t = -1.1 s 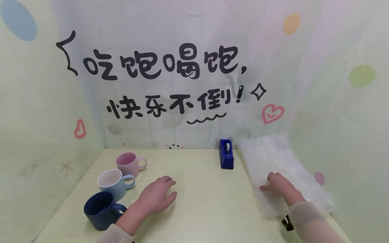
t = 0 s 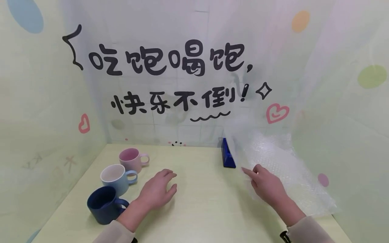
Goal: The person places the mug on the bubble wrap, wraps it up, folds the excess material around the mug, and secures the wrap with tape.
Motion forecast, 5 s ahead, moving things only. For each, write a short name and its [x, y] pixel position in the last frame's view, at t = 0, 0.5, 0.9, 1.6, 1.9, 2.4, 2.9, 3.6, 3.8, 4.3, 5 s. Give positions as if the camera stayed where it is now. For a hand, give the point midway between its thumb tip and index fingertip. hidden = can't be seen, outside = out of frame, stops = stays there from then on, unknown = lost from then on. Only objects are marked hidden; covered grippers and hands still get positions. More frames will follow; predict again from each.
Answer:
dark blue mug: [105, 205] [105, 205] [105, 205] [105, 205] [105, 205] [105, 205] [105, 205] [108, 204] [109, 204] [107, 209] [157, 173]
bubble wrap sheet: [267, 169] [226, 170] [210, 184] [197, 191] stops
left hand: [171, 180] [159, 156] [171, 179] [168, 202] [168, 202] [169, 202] [169, 197] unknown
right hand: [241, 174] [225, 189] [217, 202] [218, 193] stops

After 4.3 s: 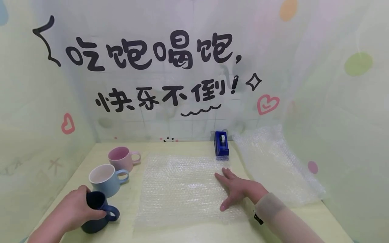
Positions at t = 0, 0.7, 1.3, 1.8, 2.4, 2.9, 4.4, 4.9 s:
dark blue mug: [96, 212] [146, 172] [188, 173] [193, 173] stops
left hand: [94, 206] [144, 167] [183, 170] [187, 167] [186, 170] stops

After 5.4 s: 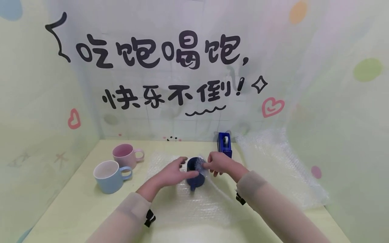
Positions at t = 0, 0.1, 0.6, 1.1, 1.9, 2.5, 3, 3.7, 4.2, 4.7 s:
bubble wrap sheet: [190, 188] [190, 188] [188, 189] [188, 189] [194, 192] [195, 191] [197, 191] stops
left hand: [186, 164] [178, 159] [151, 158] [158, 161] [184, 164] [182, 170] [184, 171] [186, 174] stops
right hand: [201, 166] [202, 167] [201, 167] [201, 167] [200, 168] [201, 167] [200, 167] [200, 167] [198, 166] [192, 190]

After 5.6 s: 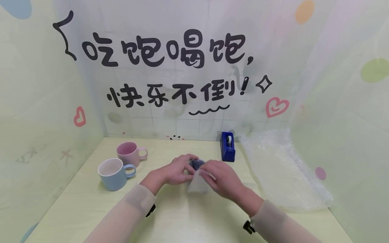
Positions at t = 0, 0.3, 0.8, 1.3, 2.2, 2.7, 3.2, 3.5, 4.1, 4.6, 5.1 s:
left hand: [190, 177] [188, 176] [190, 165] [192, 173] [193, 178] [195, 175] [191, 169] [191, 168] [193, 170] [193, 172] [193, 173]
right hand: [194, 174] [193, 162] [195, 161] [201, 167] [195, 174] [200, 168] [203, 173] [198, 179] [196, 178] [211, 202] [199, 209]

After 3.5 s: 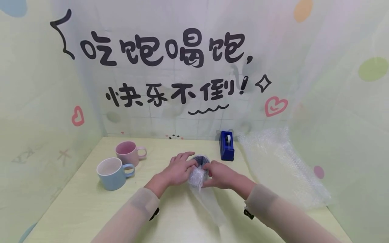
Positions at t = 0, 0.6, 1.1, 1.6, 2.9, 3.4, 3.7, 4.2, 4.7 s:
bubble wrap sheet: [202, 182] [202, 184] [201, 185] [200, 183] [198, 171] stops
right hand: [197, 178] [195, 178] [210, 201] [198, 209] [198, 154] [194, 174] stops

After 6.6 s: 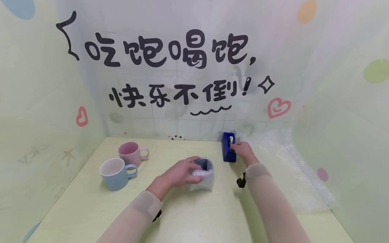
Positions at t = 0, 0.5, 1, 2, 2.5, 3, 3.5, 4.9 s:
strip of clear tape: hidden [231, 143] [232, 146] [230, 159] [230, 153] [230, 151] [231, 151] [228, 156]
right hand: [226, 148] [226, 144] [225, 152] [224, 174] [225, 163] [224, 155] [224, 156] [221, 154]

